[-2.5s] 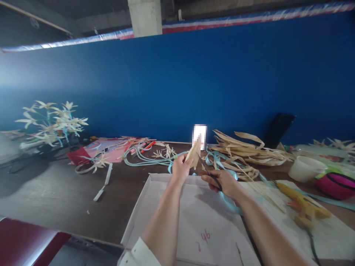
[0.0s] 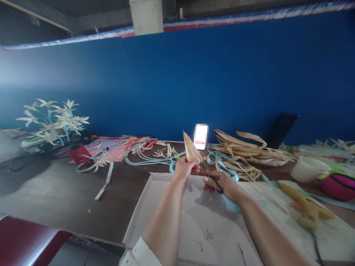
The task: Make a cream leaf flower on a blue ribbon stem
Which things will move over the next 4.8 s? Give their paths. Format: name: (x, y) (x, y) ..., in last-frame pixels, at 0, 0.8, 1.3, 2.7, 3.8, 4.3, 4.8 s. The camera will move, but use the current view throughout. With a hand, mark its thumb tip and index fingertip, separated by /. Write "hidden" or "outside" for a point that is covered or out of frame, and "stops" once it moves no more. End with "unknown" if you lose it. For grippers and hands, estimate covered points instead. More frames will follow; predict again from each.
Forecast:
pointed cream husk leaf: (192, 150) (193, 149) (193, 148) (192, 149) (194, 151) (194, 155) (196, 156)

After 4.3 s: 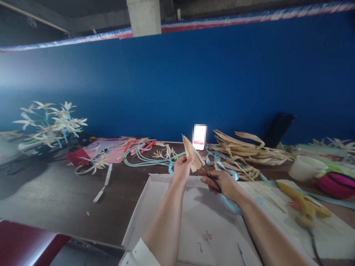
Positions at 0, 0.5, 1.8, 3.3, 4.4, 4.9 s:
pointed cream husk leaf: (193, 155) (195, 157) (195, 158) (195, 160) (203, 164) (204, 167)
black-handled scissors: (210, 176) (210, 176) (212, 176) (212, 177) (225, 164) (225, 164)
left hand: (194, 155)/(193, 161) (197, 157)/(196, 161) (199, 157)/(197, 161) (199, 158)/(197, 161) (205, 164)/(203, 166) (206, 165)/(204, 165)
right hand: (201, 178)/(199, 176) (202, 176)/(200, 177) (201, 177)/(208, 185) (201, 177)/(210, 186) (214, 165)/(214, 158) (215, 166)/(214, 157)

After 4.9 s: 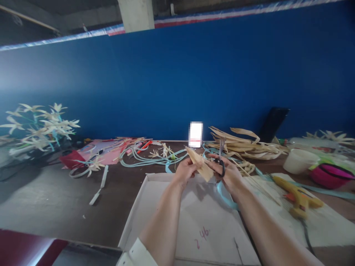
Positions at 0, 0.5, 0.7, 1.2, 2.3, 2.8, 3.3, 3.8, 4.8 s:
pointed cream husk leaf: (200, 164) (195, 164) (195, 164) (198, 161) (181, 152) (180, 152) (181, 151) (189, 154) (190, 154)
black-handled scissors: (221, 160) (216, 163) (216, 163) (219, 160) (208, 176) (209, 177) (209, 177) (209, 174) (207, 172)
left hand: (202, 162)/(200, 162) (197, 158)/(195, 159) (196, 158)/(194, 159) (203, 162)/(201, 159) (183, 153)/(182, 154) (181, 152)/(180, 153) (183, 153)/(183, 154) (192, 156)/(191, 156) (193, 157)/(191, 156)
right hand: (210, 163)/(210, 154) (206, 166)/(205, 158) (205, 166)/(205, 158) (208, 163)/(209, 156) (199, 177)/(196, 175) (200, 179)/(196, 177) (200, 179)/(196, 178) (200, 176)/(197, 174) (200, 175)/(197, 174)

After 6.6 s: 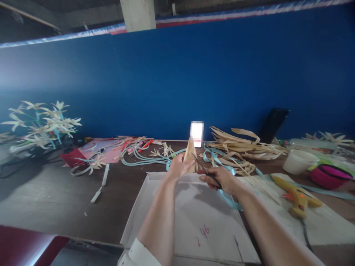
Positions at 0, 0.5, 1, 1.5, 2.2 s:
pointed cream husk leaf: (191, 155) (193, 157) (193, 157) (191, 155) (198, 159)
black-handled scissors: (208, 173) (207, 173) (208, 173) (207, 173) (216, 166)
left hand: (196, 160)/(194, 156) (198, 163)/(196, 158) (199, 163)/(197, 158) (195, 159)/(193, 155) (202, 161)/(200, 159)
right hand: (201, 177)/(197, 173) (200, 176)/(200, 178) (200, 175)/(201, 179) (200, 176)/(198, 174) (206, 169)/(205, 162)

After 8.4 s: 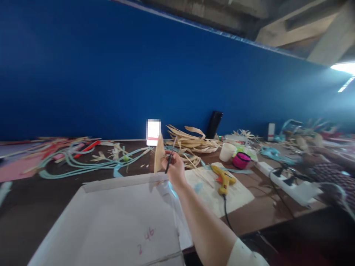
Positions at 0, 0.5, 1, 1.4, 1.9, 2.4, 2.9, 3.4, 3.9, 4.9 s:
pointed cream husk leaf: (159, 154) (162, 152) (155, 157) (139, 153) (147, 153) (140, 154) (126, 153) (131, 154) (131, 155) (130, 151)
black-handled scissors: (170, 157) (172, 158) (171, 157) (164, 163) (167, 161) (169, 158) (157, 174) stops
right hand: (164, 160)/(166, 153) (162, 159)/(166, 152) (160, 160)/(164, 153) (153, 165)/(155, 159) (156, 163)/(161, 156) (158, 159)/(162, 154) (147, 174)/(145, 179) (146, 173)/(145, 174) (145, 175)/(144, 173) (145, 178)/(145, 175)

